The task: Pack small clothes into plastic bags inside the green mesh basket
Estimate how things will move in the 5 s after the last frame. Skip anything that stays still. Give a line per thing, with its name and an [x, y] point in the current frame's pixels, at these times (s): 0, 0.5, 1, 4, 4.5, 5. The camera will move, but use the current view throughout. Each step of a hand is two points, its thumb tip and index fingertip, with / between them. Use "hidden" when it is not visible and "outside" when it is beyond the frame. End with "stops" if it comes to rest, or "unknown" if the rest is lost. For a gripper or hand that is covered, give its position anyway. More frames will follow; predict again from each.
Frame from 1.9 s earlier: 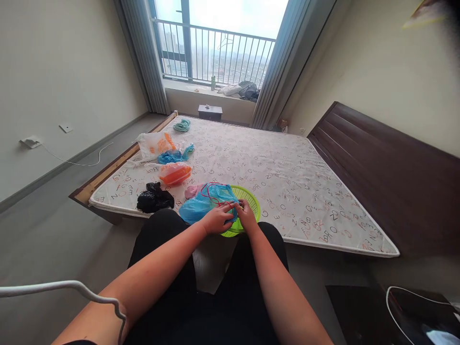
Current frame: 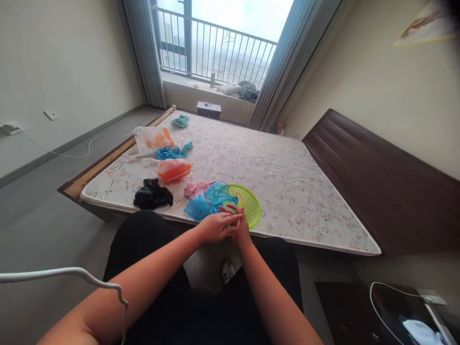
green mesh basket: [243, 206] [243, 206] [243, 206] [243, 206] [236, 222] [241, 207]
blue plastic bag with red drawstring: [210, 202] [214, 208] [217, 211] [242, 217] [237, 214] [239, 206]
left hand: [233, 226]/[241, 220] [218, 208]/[213, 196] [208, 199]/[204, 196] [227, 199]/[227, 200] unknown
right hand: [241, 208]/[227, 206] [239, 213]/[239, 220] [264, 219]/[260, 222] [270, 204]/[265, 204] [257, 216]/[255, 216] [262, 213]/[261, 209]

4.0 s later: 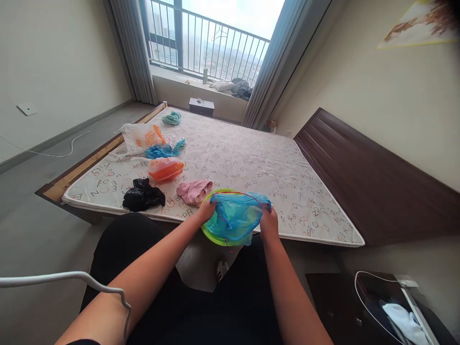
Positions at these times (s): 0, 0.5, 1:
green mesh basket: [226, 218] [229, 222] [234, 206]
blue plastic bag with red drawstring: [236, 216] [231, 213] [233, 205]
right hand: [263, 202]/[258, 203] [251, 215]/[249, 214] [256, 211]/[254, 208]

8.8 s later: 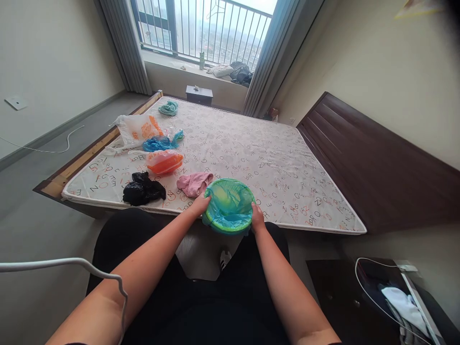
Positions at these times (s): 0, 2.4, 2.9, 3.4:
green mesh basket: [229, 206] [229, 206] [226, 208] [204, 222]
blue plastic bag with red drawstring: [229, 206] [229, 206] [227, 208] [204, 222]
right hand: [252, 202]/[248, 202] [252, 202]/[247, 203] [246, 206]/[245, 202] [230, 218]/[228, 208]

